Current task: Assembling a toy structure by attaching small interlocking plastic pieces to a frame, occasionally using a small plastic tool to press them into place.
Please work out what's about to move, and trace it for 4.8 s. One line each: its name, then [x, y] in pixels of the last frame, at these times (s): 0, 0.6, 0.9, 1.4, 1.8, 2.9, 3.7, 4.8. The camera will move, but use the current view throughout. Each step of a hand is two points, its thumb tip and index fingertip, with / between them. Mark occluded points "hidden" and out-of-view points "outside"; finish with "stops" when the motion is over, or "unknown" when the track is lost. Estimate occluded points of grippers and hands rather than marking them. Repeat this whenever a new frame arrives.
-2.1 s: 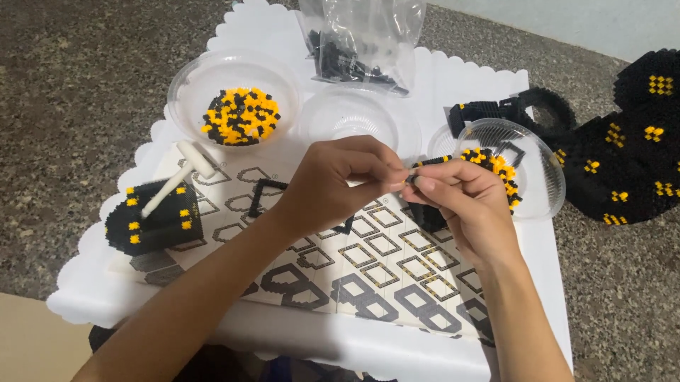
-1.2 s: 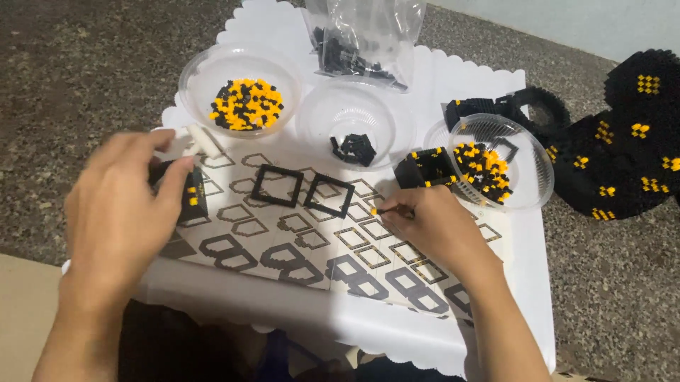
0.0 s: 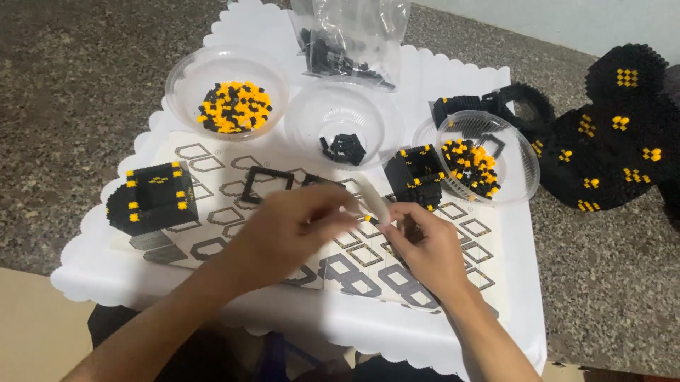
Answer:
small white plastic hammer: [361, 204] [371, 203] [370, 210] [150, 131] [183, 166] stops
black and yellow brick strip: [373, 221] [376, 217] [373, 222] [394, 209] [420, 181] [421, 150] [423, 147] [414, 151]
left hand: [348, 220]/[353, 208] [343, 214]/[374, 194] [344, 218]/[371, 197] [170, 153]/[150, 132] [178, 180]/[182, 165] [367, 152]/[364, 154] [356, 132]/[363, 128] [372, 222]/[374, 232]
right hand: [388, 228]/[383, 213] [385, 231]/[388, 213] [384, 230]/[388, 210] [403, 223]/[413, 196] [432, 194]/[442, 163] [435, 153]/[440, 133] [437, 154]/[442, 136] [429, 157]/[435, 140]

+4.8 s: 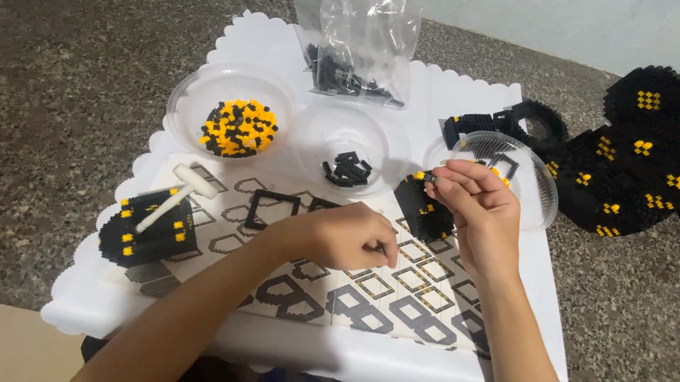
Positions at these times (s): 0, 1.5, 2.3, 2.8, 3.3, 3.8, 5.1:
black and yellow brick strip: [428, 177] [413, 186] [411, 184] [411, 182] [424, 180] [427, 179] [417, 183]
small black brick: [374, 249] [386, 177] [390, 177] [390, 176] [373, 164] [371, 161] [384, 172]
left hand: [385, 256]/[387, 265] [396, 182]/[400, 174] [397, 181]/[402, 175] [396, 181]/[402, 174] [386, 169]/[392, 163] [384, 166]/[388, 160] [395, 176]/[396, 170]
right hand: [444, 185]/[450, 166] [430, 193]/[434, 172] [427, 195]/[434, 172] [418, 194]/[419, 176] [427, 190]/[430, 172] [429, 190]/[432, 173] [422, 191]/[423, 177]

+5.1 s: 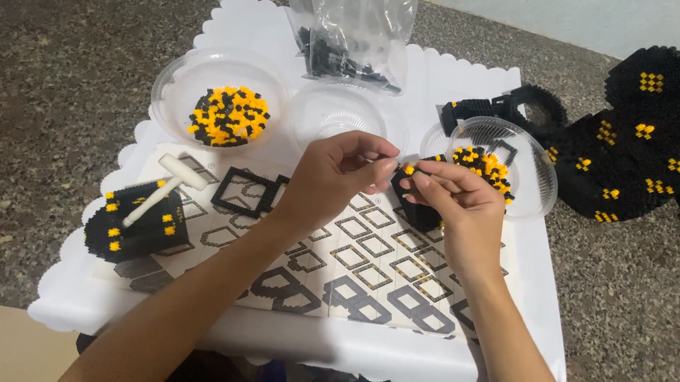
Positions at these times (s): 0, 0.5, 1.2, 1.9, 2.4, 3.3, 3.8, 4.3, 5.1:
small white plastic hammer: [165, 189] [165, 189] [165, 189] [165, 189] [165, 189] [165, 189] [168, 188] [171, 186] [359, 226]
black and yellow brick strip: [414, 171] [410, 173] [407, 171] [406, 171] [407, 170] [398, 176] [360, 222] [361, 228] [372, 237]
left hand: [391, 163]/[393, 157] [392, 165]/[398, 155] [391, 170]/[397, 160] [390, 172]/[396, 163] [392, 172]/[398, 161] [394, 183]/[399, 157] [203, 186]/[196, 177] [157, 203]/[156, 185] [342, 237]/[347, 235]
right hand: [420, 179]/[420, 164] [420, 180]/[417, 165] [419, 182]/[417, 165] [418, 183]/[417, 167] [419, 184]/[419, 167] [412, 192]/[416, 175] [371, 227]/[367, 217] [376, 236]/[371, 229] [390, 248]/[392, 246]

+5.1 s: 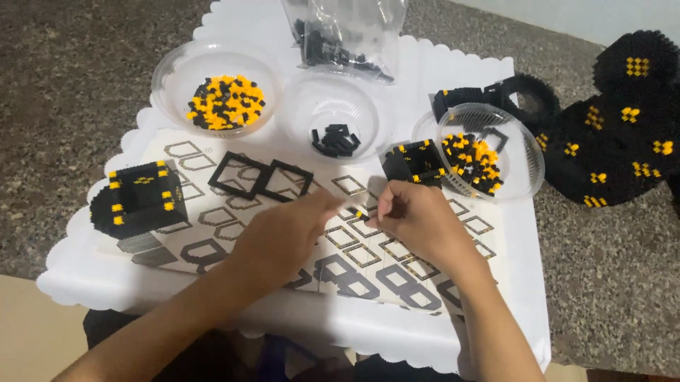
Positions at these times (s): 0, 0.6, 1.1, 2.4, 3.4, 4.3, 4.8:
small white plastic hammer: [346, 203] [357, 211] [357, 197] [361, 202] [359, 195] [317, 177] [147, 149]
black and yellow brick strip: [360, 214] [365, 219] [361, 217] [362, 219] [359, 219] [360, 223] [410, 190]
left hand: [330, 212]/[336, 212] [342, 217]/[346, 218] [336, 214]/[346, 209] [332, 220]/[353, 209] [324, 216]/[345, 203] [300, 187]/[315, 172] [160, 171]/[149, 153]
right hand: [377, 225]/[378, 223] [378, 225]/[381, 223] [377, 223]/[379, 224] [382, 225]/[380, 224] [380, 225]/[378, 224] [381, 228]/[378, 223] [419, 194]/[444, 179]

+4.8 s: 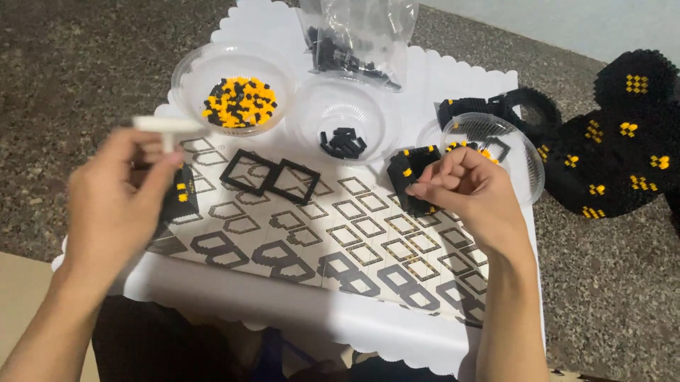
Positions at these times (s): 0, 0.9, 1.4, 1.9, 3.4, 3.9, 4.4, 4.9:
small white plastic hammer: [168, 138] [179, 151] [184, 158] stops
black and yellow brick strip: [412, 190] [412, 175] [390, 164] [388, 162] [377, 131] [356, 113] stops
left hand: [178, 160]/[168, 142] [282, 142]/[266, 111] [381, 169]/[387, 158] [380, 163]/[378, 155] [367, 135]/[368, 129] [348, 117]/[347, 118] [340, 116]/[341, 116] [341, 118]/[342, 116]
right hand: [420, 194]/[445, 180] [419, 185]/[441, 167] [411, 175]/[426, 165] [407, 172]/[416, 162] [490, 132]/[490, 133] [475, 141]/[474, 141] [474, 166]/[475, 155] [468, 169]/[465, 137]

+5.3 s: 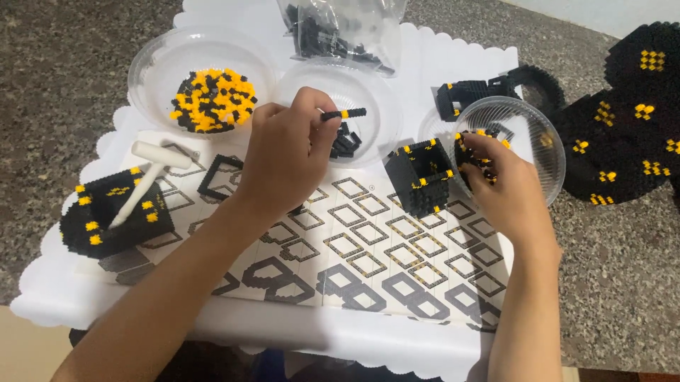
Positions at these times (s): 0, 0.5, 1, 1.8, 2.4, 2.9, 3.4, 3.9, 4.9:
black and yellow brick strip: [344, 114] [382, 153] [387, 176] [400, 174] [391, 169] [390, 170] stops
left hand: [334, 122]/[333, 118] [371, 157]/[374, 156] [370, 173]/[371, 166] [159, 90]/[203, 85] [160, 96]/[190, 94] [175, 99]/[194, 81] [184, 107]/[201, 94] [183, 82]/[191, 74] [147, 92]/[191, 103]
right hand: [469, 169]/[465, 141] [466, 146]/[461, 141] [401, 182]/[400, 164] [407, 173]/[395, 162] [406, 174]/[392, 164] [404, 174]/[390, 164] stops

